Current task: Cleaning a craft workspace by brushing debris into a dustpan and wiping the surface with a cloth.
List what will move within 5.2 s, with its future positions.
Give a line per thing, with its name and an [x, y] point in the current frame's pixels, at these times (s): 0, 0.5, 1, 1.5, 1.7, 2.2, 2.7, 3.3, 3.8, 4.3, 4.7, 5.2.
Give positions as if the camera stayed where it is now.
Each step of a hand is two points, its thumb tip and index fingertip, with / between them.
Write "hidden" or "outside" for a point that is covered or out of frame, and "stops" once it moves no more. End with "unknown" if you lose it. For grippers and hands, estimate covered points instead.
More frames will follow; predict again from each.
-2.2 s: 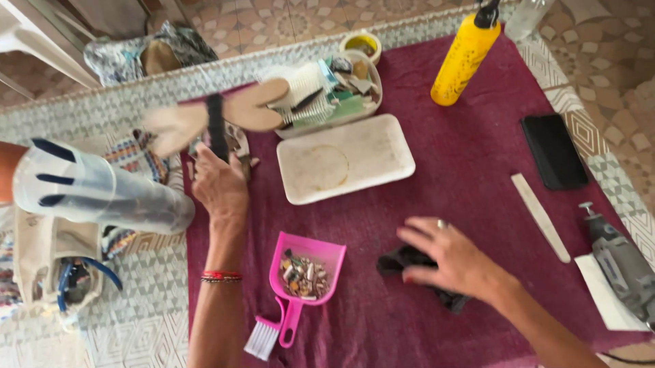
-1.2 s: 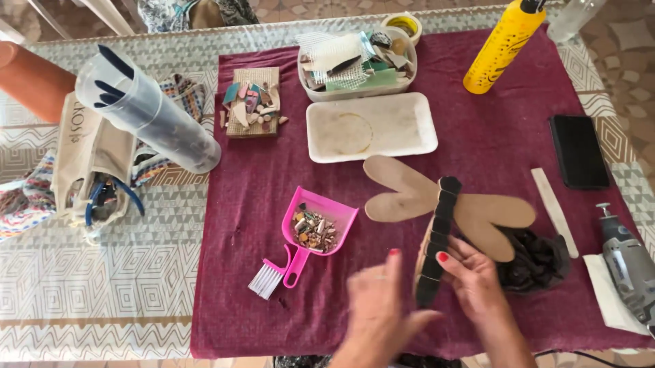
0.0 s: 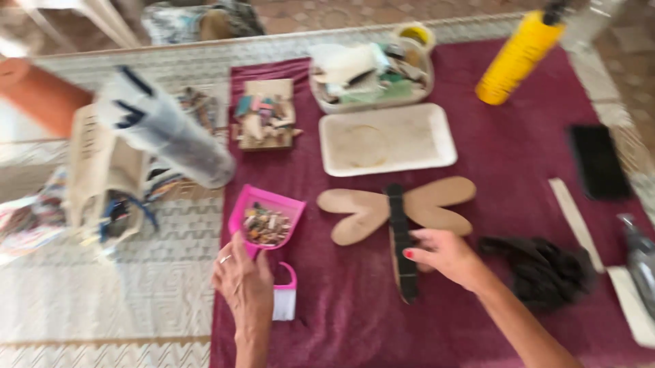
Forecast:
bunch of colored mosaic tile pieces: [263, 117] [263, 117] [263, 117] [263, 117] [263, 117] [263, 117] [265, 113] [260, 120] [256, 116] [258, 111] [260, 105] [288, 98]
left hand: [264, 255]/[237, 233] [245, 128]/[241, 108] [259, 112]/[266, 103] [237, 102]/[245, 93] [270, 114]/[280, 84] [290, 124]/[293, 110] [245, 127]/[246, 130] [247, 126]/[250, 128] [249, 124]/[250, 131] [249, 118]/[255, 118] [249, 116]/[259, 111] [287, 120]/[304, 110]
right hand: [407, 253]/[401, 238] [312, 147]/[308, 140] [303, 136]/[299, 127] [350, 142]/[351, 135] [380, 140]/[379, 136] [334, 126]/[336, 126] [250, 134]/[266, 93] [254, 131]/[261, 103] [253, 130]/[254, 109] [261, 132]/[257, 109] [257, 129]/[260, 109] [286, 111]/[288, 105]

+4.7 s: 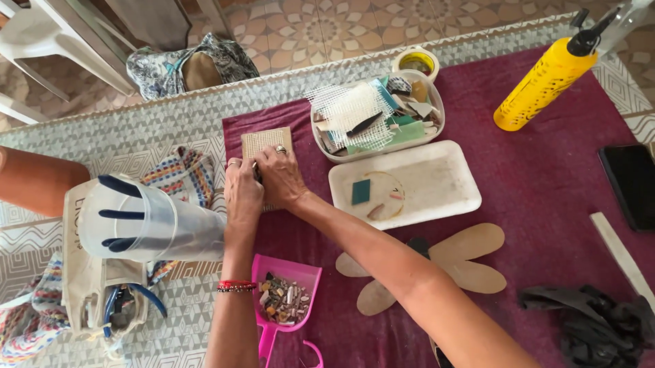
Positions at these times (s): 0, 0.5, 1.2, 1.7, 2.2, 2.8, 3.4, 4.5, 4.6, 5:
bunch of colored mosaic tile pieces: [257, 172] [290, 176] [351, 188] [380, 191] stops
left hand: [246, 175]/[256, 167] [289, 183]/[306, 171] [281, 187]/[273, 171] [265, 196]/[268, 189] [268, 196]/[272, 189] [301, 192]/[299, 177] [250, 181]/[247, 171] [291, 210]/[280, 194] [287, 209]/[282, 201] [292, 207]/[296, 202]
right hand: [257, 184]/[257, 163] [285, 166]/[287, 161] [348, 192]/[353, 178] [293, 190]/[290, 181] [293, 195]/[291, 195] [306, 190]/[304, 181] [326, 193]/[323, 174] [293, 210]/[289, 191] [291, 207]/[288, 191] [304, 198]/[295, 192]

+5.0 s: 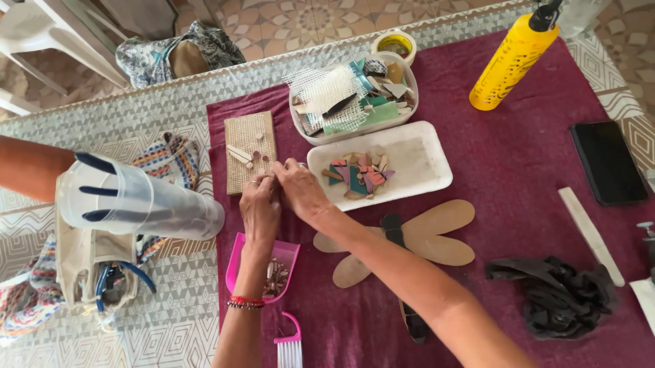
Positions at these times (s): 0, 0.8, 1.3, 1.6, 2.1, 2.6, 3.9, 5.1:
roll of masking tape: [393, 47] [393, 47] [393, 47] [393, 47] [393, 47] [393, 47] [393, 47] outside
left hand: [275, 191]/[278, 185] [257, 168]/[243, 131] [237, 162]/[238, 160] [246, 172]/[244, 167] [259, 180]/[247, 152] [317, 197]/[332, 155] [341, 184]/[349, 174] [258, 319]/[228, 306]
right hand: [287, 182]/[277, 176] [268, 163]/[254, 151] [268, 167]/[263, 161] [262, 169]/[263, 162] [259, 172]/[261, 167] [371, 158]/[372, 154] [354, 172]/[350, 168] [377, 36]/[379, 38]

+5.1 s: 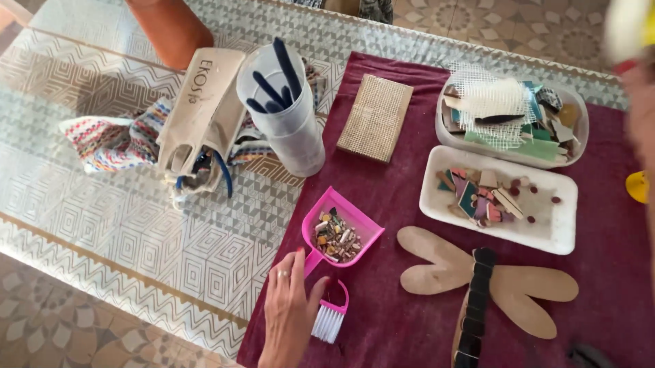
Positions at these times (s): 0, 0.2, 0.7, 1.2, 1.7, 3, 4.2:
pink dustpan: [339, 232] [341, 230] [347, 222] [340, 223] [338, 227] stops
small pink brush: [331, 315] [331, 315] [331, 315] [336, 323] [383, 183] [363, 188] [363, 188]
roll of masking tape: [632, 26] [445, 127] [388, 127] [391, 133] stops
long flat sanding file: outside outside outside outside outside outside [249, 258]
left hand: [324, 279]/[304, 251] [323, 264]/[306, 234] [322, 265]/[319, 243] [323, 264]/[315, 236] [328, 273]/[299, 243] [459, 344]/[456, 294] [183, 121]/[180, 130]
right hand: [605, 77]/[605, 80] [480, 165]/[476, 146] [394, 154]/[400, 139] [351, 316]/[340, 309] [390, 211]/[389, 212] outside [293, 275]/[283, 263]

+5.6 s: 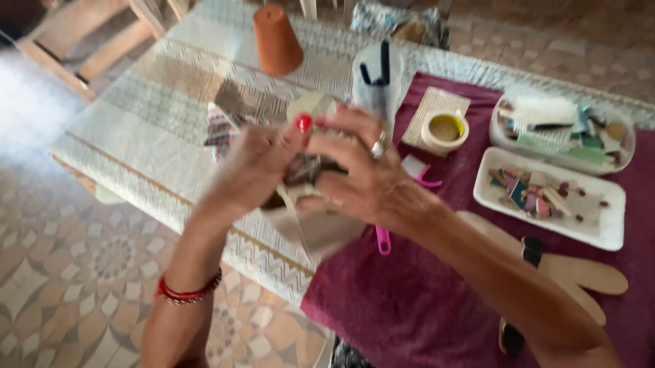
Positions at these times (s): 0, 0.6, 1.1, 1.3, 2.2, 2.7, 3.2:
pink dustpan: [383, 233] [383, 233] [405, 219] [414, 221] [419, 226] stops
beige canvas tool bag: [312, 210] [299, 217] [294, 166] [296, 171] [274, 200] [269, 148] [318, 64]
multicolored woven cloth: [227, 131] [227, 131] [227, 131] [227, 131] [285, 141] [311, 130] [311, 130]
left hand: [306, 129]/[287, 181] [280, 191]/[289, 155] [262, 158]/[268, 143] [250, 140]/[253, 127] [252, 209]/[251, 189] [210, 117]/[215, 111] [271, 47]/[275, 33]
right hand: [287, 206]/[318, 175] [395, 208]/[373, 193] [387, 250]/[381, 246] [397, 254]/[390, 249] [314, 76]/[314, 69] [338, 188]/[324, 175] [400, 284]/[390, 268]

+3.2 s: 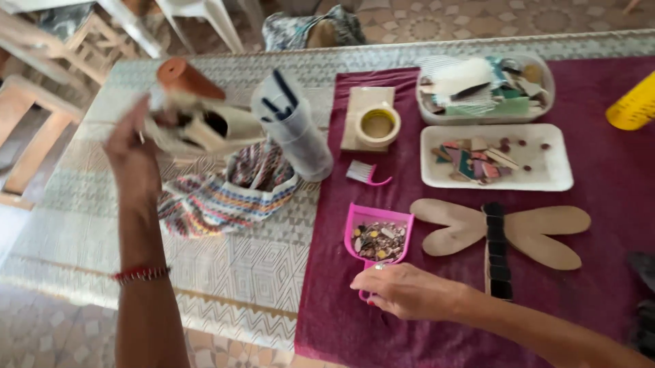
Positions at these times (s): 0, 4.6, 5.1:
black cloth: [643, 307] outside outside
right hand: [370, 301]/[355, 289] [629, 312]/[648, 301] outside

